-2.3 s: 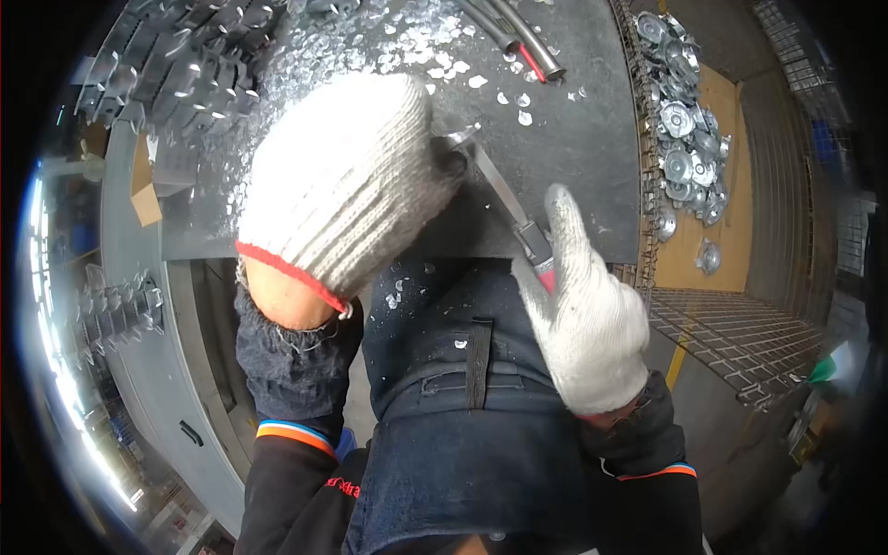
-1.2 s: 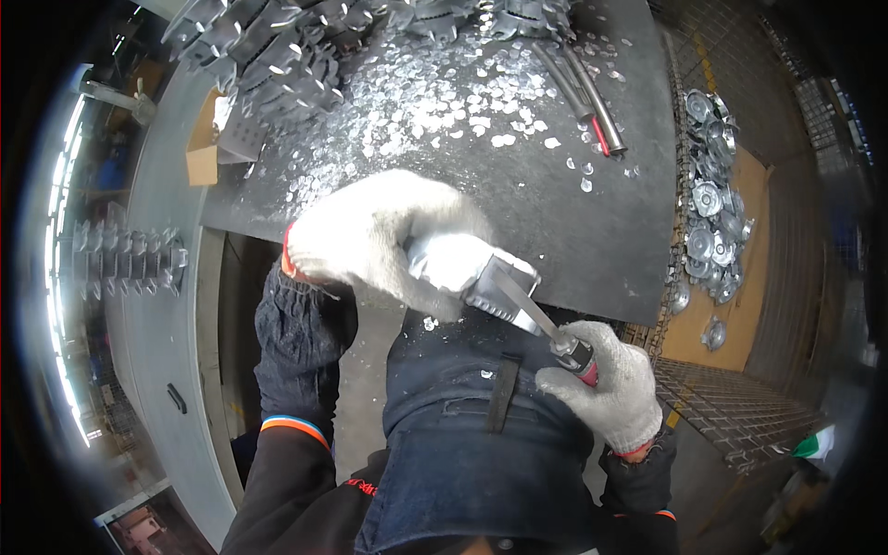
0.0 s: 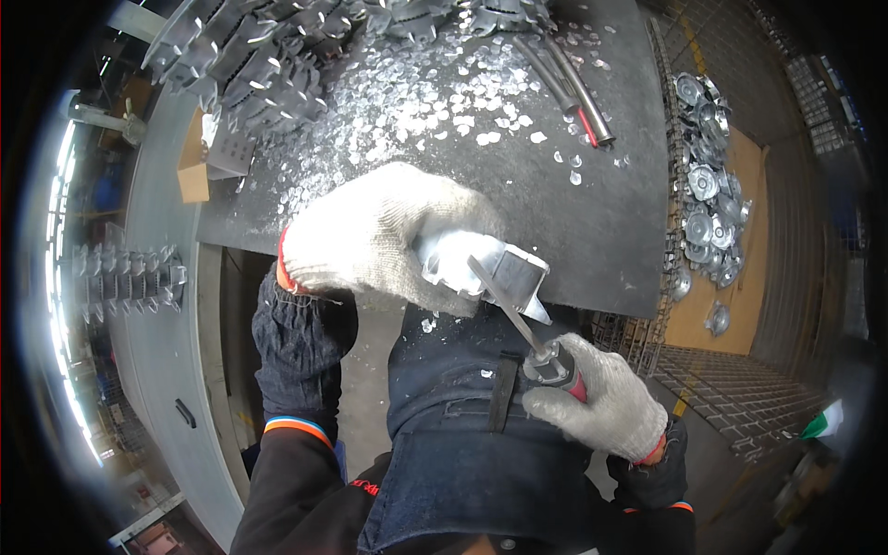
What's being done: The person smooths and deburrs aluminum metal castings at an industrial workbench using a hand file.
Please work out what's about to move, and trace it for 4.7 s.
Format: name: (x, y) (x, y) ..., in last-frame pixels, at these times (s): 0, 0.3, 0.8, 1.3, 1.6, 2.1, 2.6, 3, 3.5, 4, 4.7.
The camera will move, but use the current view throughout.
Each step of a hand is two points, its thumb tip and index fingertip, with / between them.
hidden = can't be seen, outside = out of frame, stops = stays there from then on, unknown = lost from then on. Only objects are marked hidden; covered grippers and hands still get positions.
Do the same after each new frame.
red-handled hand file: (534, 347) (526, 349) (532, 339) (520, 298) (514, 297) (495, 329) (506, 379) (553, 365) (522, 337) (519, 342) (587, 298)
round aluminum casting: (479, 271) (482, 269) (431, 237) (422, 240) (426, 241) (429, 246) (428, 239) (471, 209) (485, 215) (494, 226) (512, 201)
left hand: (457, 312)/(487, 241) (447, 308)/(489, 240) (428, 224)/(430, 198) (427, 187)/(428, 187) (431, 196)/(430, 191) (426, 205)/(421, 190) (406, 281)/(424, 192) (453, 252)/(428, 201) (501, 261)/(446, 218) (489, 264)/(452, 223) (505, 225)/(469, 206)
right hand: (515, 410)/(532, 359) (506, 415)/(535, 364) (514, 396)/(547, 353) (507, 339)/(541, 299) (502, 338)/(533, 300) (488, 385)/(502, 334) (509, 431)/(521, 381) (554, 418)/(545, 387) (512, 405)/(521, 357) (505, 403)/(523, 363) (555, 333)/(601, 296)

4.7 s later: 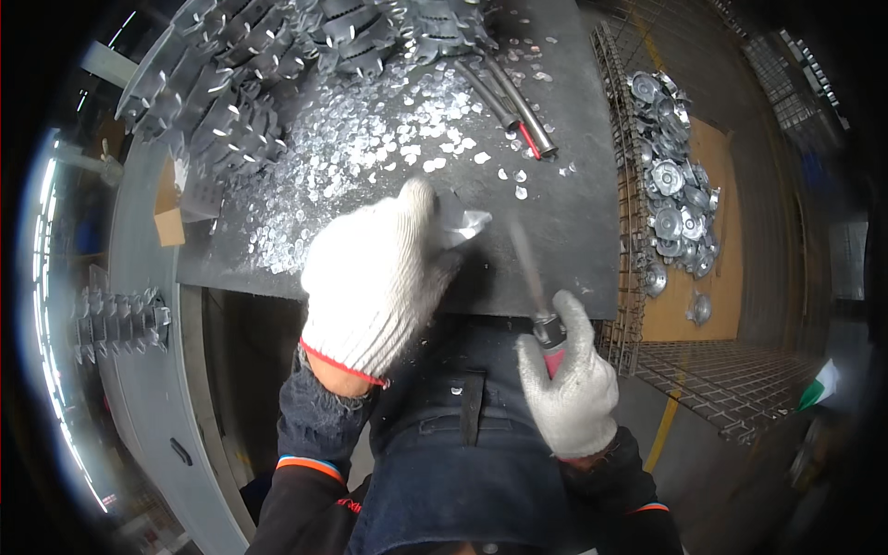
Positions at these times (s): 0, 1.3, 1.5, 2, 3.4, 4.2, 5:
red-handled hand file: (541, 305) (507, 278) (495, 298) (513, 304) (562, 307) (556, 221) (562, 221)
round aluminum casting: (452, 222) (443, 202) (433, 210) (440, 215) (465, 210) (45, 293) (63, 305)
left hand: (449, 246)/(412, 232) (446, 235)/(411, 207) (439, 245)/(399, 218) (438, 244)/(405, 217) (463, 227)/(424, 201) (53, 306)/(47, 311) (67, 314)/(59, 309)
right hand: (513, 342)/(555, 301) (519, 334)/(526, 267) (489, 351)/(507, 261) (530, 333)/(500, 282) (579, 336)/(532, 296) (587, 227)/(533, 221) (587, 228)/(540, 225)

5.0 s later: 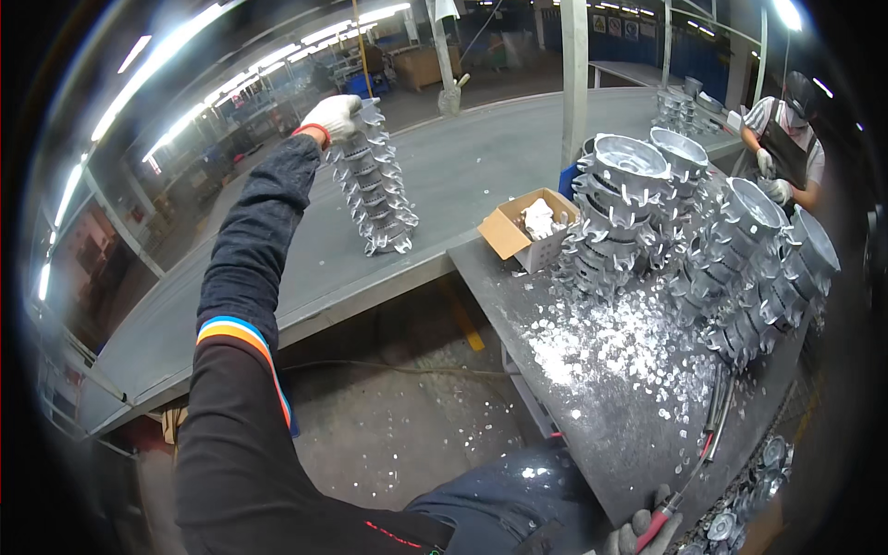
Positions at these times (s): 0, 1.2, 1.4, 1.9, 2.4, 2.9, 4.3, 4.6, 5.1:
red-handled hand file: (676, 499) (619, 543) (621, 543) (622, 536) (631, 523) (634, 518) (642, 509) (643, 510) (610, 520)
round aluminum casting: (361, 114) (353, 141) stops
round aluminum casting: (630, 161) (671, 370) (644, 450) (627, 475) (626, 482) stops
left hand: (359, 124)/(356, 109) (620, 414)/(642, 385) (599, 490)/(618, 465) (585, 501)/(625, 454) (579, 505)/(613, 471) (580, 505)/(607, 475) (577, 507)/(601, 479) (581, 505)/(603, 476) (596, 477)/(649, 432)
right hand: (683, 513)/(663, 492) outside/(637, 541) outside/(629, 546) outside/(637, 537) outside/(640, 530) outside/(638, 527) (617, 545)/(653, 514) (620, 544)/(655, 513) outside/(614, 534)

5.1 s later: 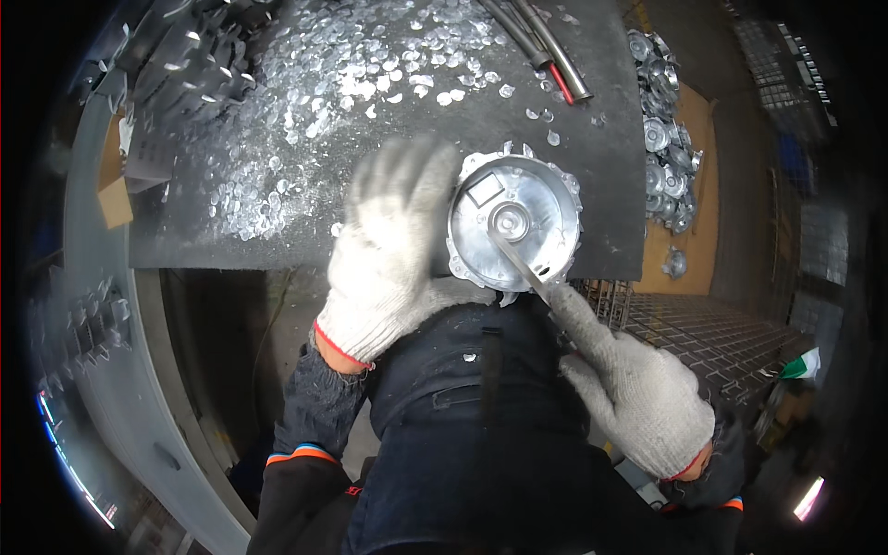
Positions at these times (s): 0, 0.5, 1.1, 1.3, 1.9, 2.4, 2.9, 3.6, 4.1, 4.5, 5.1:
red-handled hand file: (538, 287) (531, 277) (507, 263) (504, 272) (554, 283) (518, 248) (491, 250) (548, 243) (540, 253) (522, 237) (520, 242)
round aluminum casting: (512, 222) (517, 224) (513, 225) (513, 224) (478, 197) (480, 193) (478, 194) (473, 198) (459, 192) stops
left hand: (464, 249)/(452, 148) (493, 297)/(466, 170) (491, 292)/(460, 172) (489, 292)/(462, 169) (384, 212)/(406, 108) (453, 252)/(425, 141) (455, 250)/(426, 140) (471, 277)/(427, 225) (420, 237)/(455, 125) (416, 239)/(435, 117) (419, 241)/(439, 118)
right hand: (576, 371)/(565, 295) (559, 364)/(552, 284) (543, 352)/(528, 282) (547, 358)/(527, 287) (594, 363)/(583, 289) (570, 325)/(539, 248) (553, 328)/(514, 256) (597, 324)/(571, 251) (599, 327)/(567, 254) (593, 306)/(549, 241) (610, 291)/(540, 239)

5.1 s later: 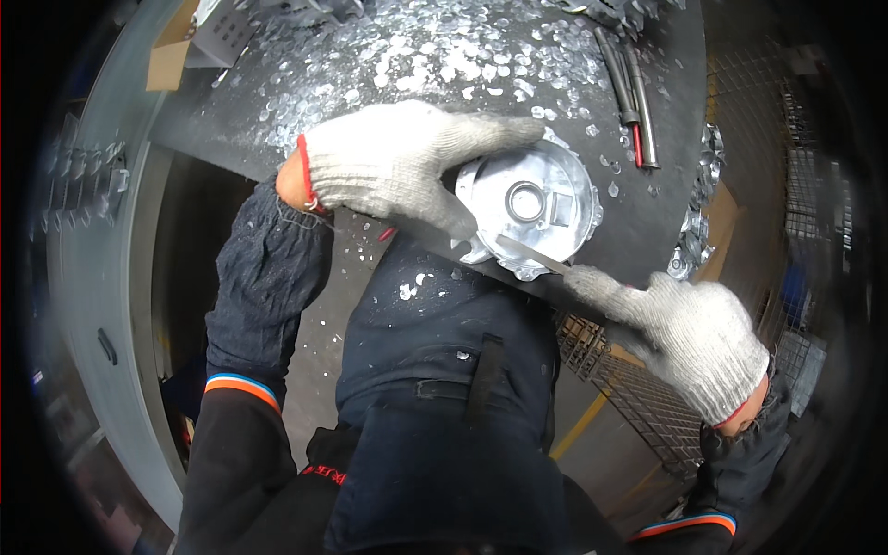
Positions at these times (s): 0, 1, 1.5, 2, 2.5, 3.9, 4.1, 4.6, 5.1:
red-handled hand file: (558, 268) (542, 291) (581, 259) (586, 246) (543, 263) (536, 249) stops
round aluminum casting: (526, 203) (539, 201) (528, 200) (529, 190) (504, 182) (474, 162) (472, 166) (473, 170) (466, 166)
left hand: (469, 230)/(533, 127) (497, 288)/(523, 189) (504, 273)/(488, 248) (546, 265)/(553, 239) (467, 256)/(489, 230) (444, 236)/(475, 216) (456, 256)/(470, 226) (453, 246)/(471, 220) (453, 235)/(484, 208)
right hand: (617, 341)/(579, 273) (537, 361)/(543, 302) (569, 331)/(584, 270) (579, 316)/(593, 263) (552, 335)/(553, 283) (546, 327)/(546, 270) (543, 316)/(546, 260) (550, 316)/(552, 256) (550, 312)/(548, 255)

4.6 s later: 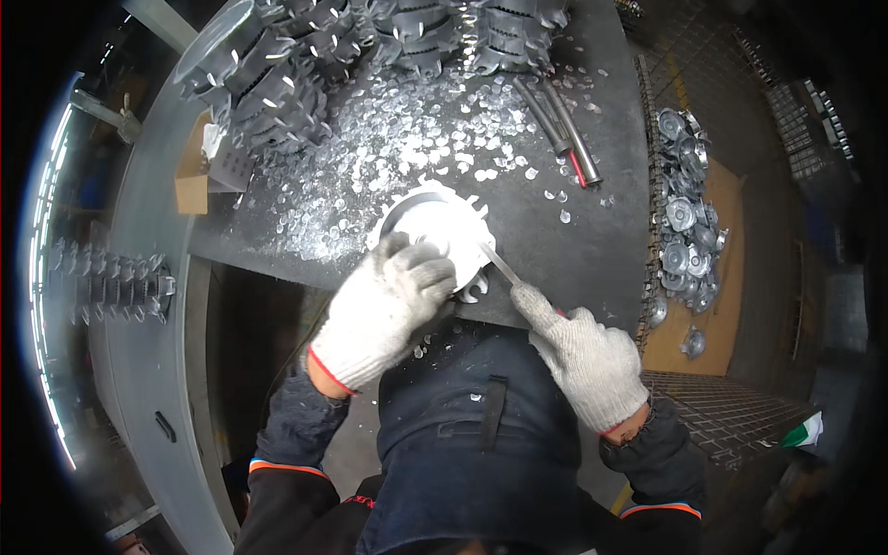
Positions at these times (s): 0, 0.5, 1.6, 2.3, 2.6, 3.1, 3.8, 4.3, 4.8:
red-handled hand file: (513, 280) (507, 284) (519, 235) (527, 354) (514, 350) (508, 356) (503, 324) (510, 351) (511, 353)
left hand: (439, 304)/(446, 280) (436, 295)/(451, 269) (429, 313)/(438, 293) (423, 253)/(420, 258) (412, 271)/(415, 265) (431, 288)/(414, 272) (427, 292)/(422, 278) stops
right hand: (540, 343)/(522, 291) (536, 339)/(513, 291) (541, 300)/(534, 239) (565, 397)/(537, 344) (550, 388)/(521, 338) (538, 405)/(515, 340) (535, 392)/(519, 331) (547, 371)/(505, 342) (534, 403)/(519, 335)

